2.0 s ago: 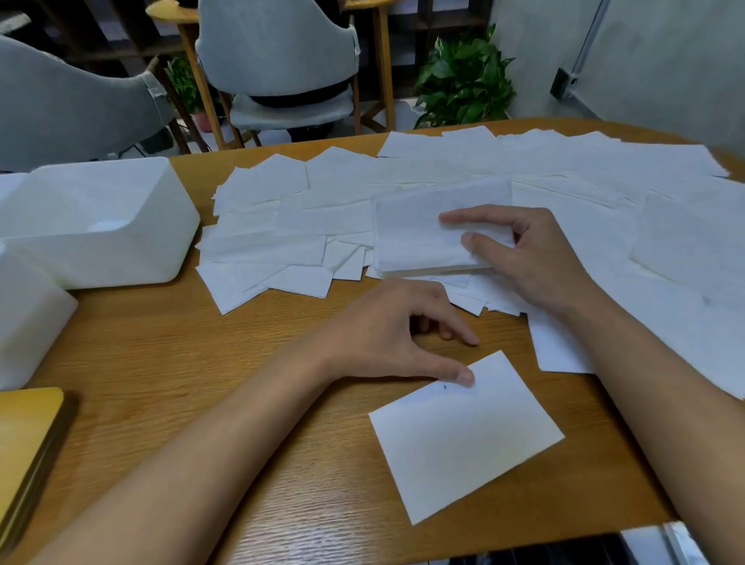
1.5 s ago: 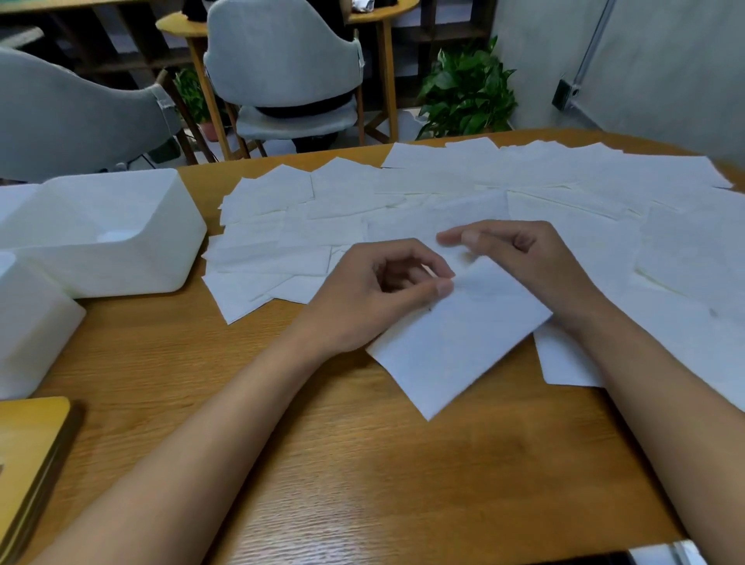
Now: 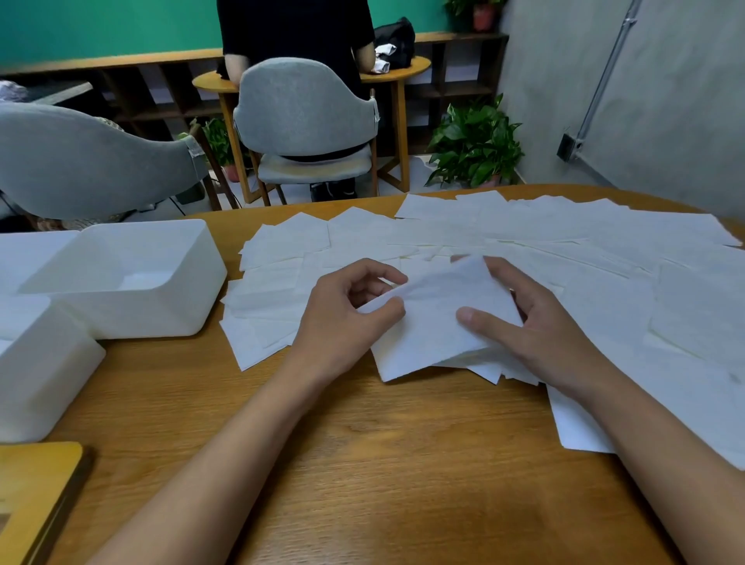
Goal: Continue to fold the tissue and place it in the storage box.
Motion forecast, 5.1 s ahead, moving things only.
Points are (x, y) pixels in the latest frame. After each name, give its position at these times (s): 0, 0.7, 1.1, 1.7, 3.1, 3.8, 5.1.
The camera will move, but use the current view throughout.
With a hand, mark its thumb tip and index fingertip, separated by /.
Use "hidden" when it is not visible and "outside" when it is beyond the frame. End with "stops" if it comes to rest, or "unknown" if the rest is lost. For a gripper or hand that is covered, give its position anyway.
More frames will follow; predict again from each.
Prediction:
stack of white tissues: (454, 305) (447, 320) (447, 321) (450, 316) (489, 277) (465, 296) (453, 312)
white tissue: hidden hidden hidden hidden (435, 341) (447, 362) (453, 312)
left hand: (397, 299)/(404, 282) (406, 314)/(406, 291) (402, 307)/(408, 286) (386, 289)/(391, 283) (431, 363)/(431, 359) (401, 323)/(408, 328) (423, 288)/(407, 249)
right hand: (462, 310)/(457, 261) (465, 308)/(479, 233) (461, 309)/(469, 240) (466, 304)/(477, 232) (508, 285)/(486, 268) (515, 271)/(467, 296) (473, 297)/(491, 211)

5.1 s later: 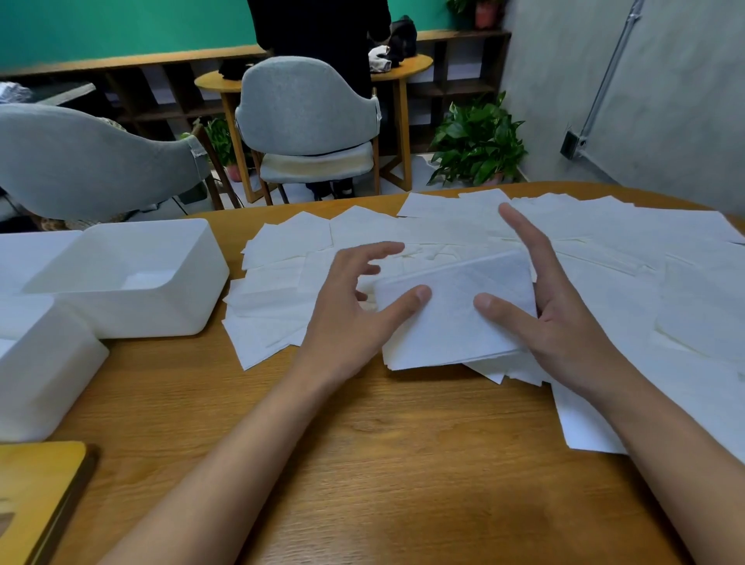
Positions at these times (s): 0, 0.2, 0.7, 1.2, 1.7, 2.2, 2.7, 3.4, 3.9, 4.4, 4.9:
stack of white tissues: (456, 311) (456, 303) (472, 289) (485, 280) (475, 275) (456, 305) (451, 312) (447, 317) (442, 317) (265, 282) outside
white tissue: hidden hidden hidden (461, 344) (461, 301) (446, 314) (443, 318) hidden hidden hidden hidden
left hand: (426, 286)/(409, 247) (426, 292)/(419, 261) (434, 315)/(417, 256) (461, 360)/(466, 345) (420, 282)/(426, 281) (419, 291)/(416, 260) (424, 297)/(419, 261) (427, 307)/(414, 258) (413, 300)/(406, 275) (233, 266)/(207, 180) outside
right hand: (476, 295)/(495, 209) (481, 289)/(510, 205) (489, 297)/(469, 286) (497, 288)/(477, 272) (496, 284)/(475, 313) (472, 311)/(459, 283) (464, 307)/(473, 224) (458, 312)/(489, 226) (460, 302)/(488, 223) (326, 281)/(298, 252) outside

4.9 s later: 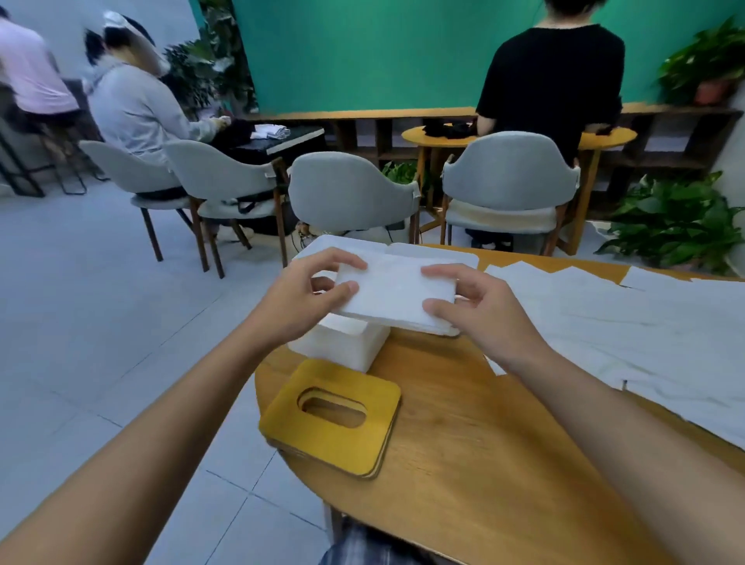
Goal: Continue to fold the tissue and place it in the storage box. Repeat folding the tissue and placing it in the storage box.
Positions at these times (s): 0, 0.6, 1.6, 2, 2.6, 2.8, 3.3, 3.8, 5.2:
stack of white tissues: (398, 291) (330, 309) stops
stack of white tissues: hidden hidden hidden hidden (616, 355) (616, 355) (630, 362) (638, 335) (658, 342)
left hand: (354, 282)/(365, 269) (313, 296)/(322, 288) (378, 289)/(379, 259) (514, 318)/(521, 295) (594, 360)/(594, 346) (577, 357)/(585, 347) (609, 351)/(625, 346) (607, 336)/(607, 316) (593, 373)/(592, 372)
right hand: (427, 298)/(423, 268) (345, 313)/(348, 290) (399, 298)/(405, 266) (551, 334)/(552, 307) (676, 373)/(661, 349) (680, 373)/(666, 352) (625, 378)/(624, 344) (667, 349)/(666, 346) (674, 354)/(665, 333)

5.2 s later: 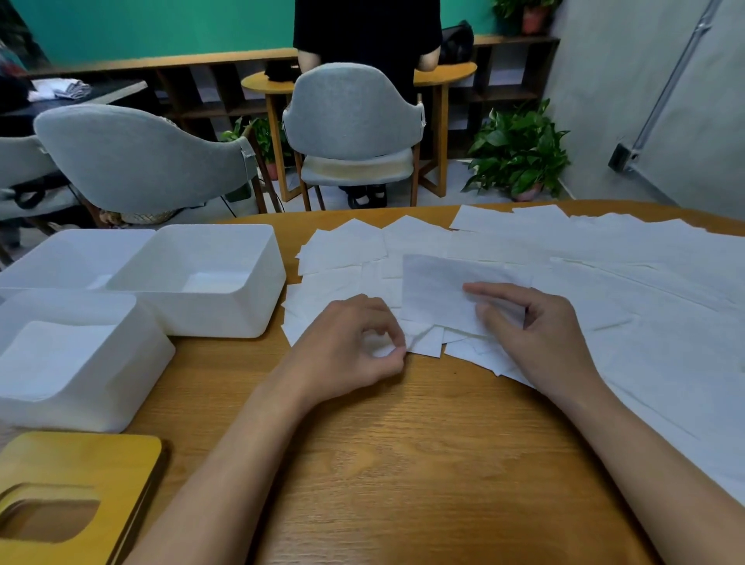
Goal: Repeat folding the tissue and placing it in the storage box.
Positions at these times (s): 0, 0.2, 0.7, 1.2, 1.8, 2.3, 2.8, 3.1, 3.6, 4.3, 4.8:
stack of white tissues: (463, 297) (446, 304) (437, 312) (431, 336) (433, 336) (474, 302) (473, 294) (488, 278) (434, 332) (441, 326) (480, 298)
white tissue: (387, 344) (407, 337) (414, 316) (428, 340) hidden hidden hidden hidden hidden hidden hidden
white tissue: hidden hidden hidden hidden hidden (374, 325) (377, 320) (402, 358) (426, 342) hidden hidden
left hand: (404, 350)/(403, 348) (411, 334)/(416, 338) (403, 305)/(398, 272) (417, 316)/(412, 275) (411, 314)/(411, 296) (388, 334)/(381, 309) (372, 316)/(373, 315) (387, 335)/(393, 338) (412, 309)/(414, 288) (408, 306)/(408, 280) (411, 351)/(413, 330)
right hand: (479, 307)/(468, 285) (452, 339)/(445, 299) (462, 314)/(459, 306) (451, 323)/(446, 313) (449, 340)/(431, 332) (492, 306)/(473, 291) (487, 306)/(471, 280) (481, 296)/(478, 267) (445, 329)/(438, 307) (454, 319)/(470, 251) (495, 306)/(476, 285)

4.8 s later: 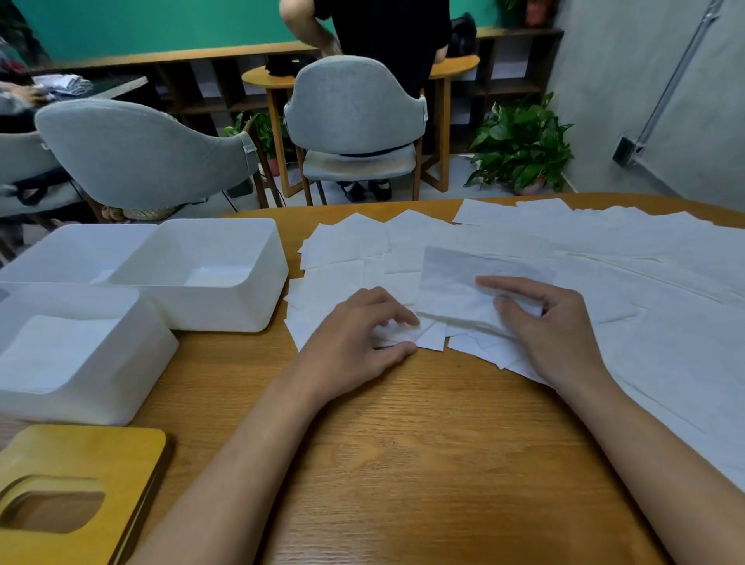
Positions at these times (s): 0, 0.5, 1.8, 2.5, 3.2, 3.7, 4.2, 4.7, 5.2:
stack of white tissues: (483, 291) (480, 294) (446, 318) (480, 294) (482, 285) (455, 293) (454, 323) (445, 332) (448, 324)
white tissue: (402, 332) (426, 333) (446, 318) hidden hidden hidden hidden hidden hidden
white tissue: hidden hidden hidden (399, 319) (418, 322) (458, 328) (438, 319) (441, 337) hidden
left hand: (414, 345)/(416, 323) (424, 339)/(426, 341) (423, 301)/(408, 259) (397, 324)/(399, 281) (408, 321)/(411, 318) (431, 313)/(437, 308) (424, 307)/(422, 280) (432, 316)/(429, 285) (424, 307)/(419, 268)
right hand: (499, 299)/(479, 278) (495, 298)/(475, 279) (465, 309)/(461, 281) (502, 297)/(476, 276) (500, 290)/(480, 263) (445, 346)/(442, 294) (473, 313)/(460, 298) (455, 322)/(447, 290) (462, 325)/(445, 295)

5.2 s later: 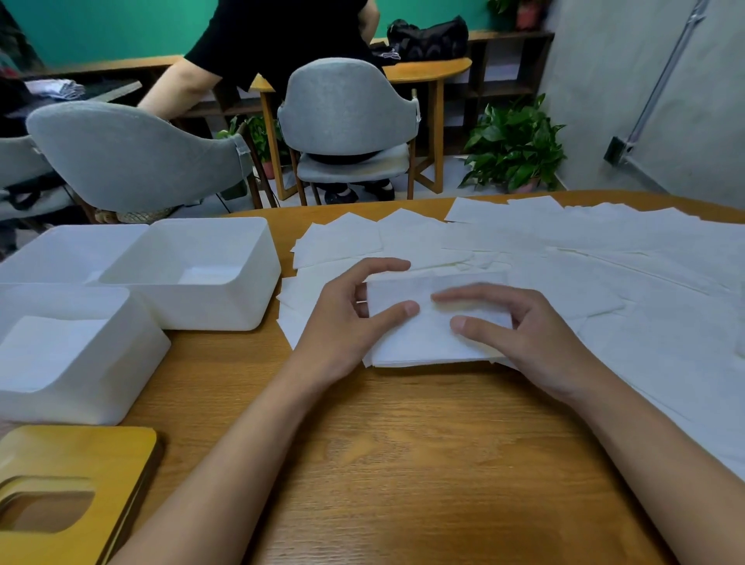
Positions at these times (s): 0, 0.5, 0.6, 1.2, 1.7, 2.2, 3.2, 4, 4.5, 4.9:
stack of white tissues: (439, 318) (480, 289) (478, 289) (451, 297) (435, 316) (432, 321) (430, 325) (447, 316) (483, 283) (486, 278)
white tissue: hidden (398, 322) (399, 323) (430, 330) (428, 326) (426, 328) hidden hidden hidden hidden
left hand: (415, 301)/(409, 263) (410, 339)/(409, 331) (405, 334)/(406, 331) (410, 309)/(414, 296) (411, 299)/(412, 285) (407, 283)/(410, 288) (425, 305)/(410, 287) (422, 299)/(408, 262) (422, 327)/(411, 282) (436, 331)/(435, 326)
right hand: (452, 319)/(435, 289) (493, 292)/(474, 273) (492, 293)/(473, 272) (449, 318)/(448, 312) (448, 314)/(457, 249) (441, 319)/(451, 253) (448, 315)/(466, 241) (461, 303)/(491, 226) (497, 287)/(483, 261) (495, 284)/(483, 258)

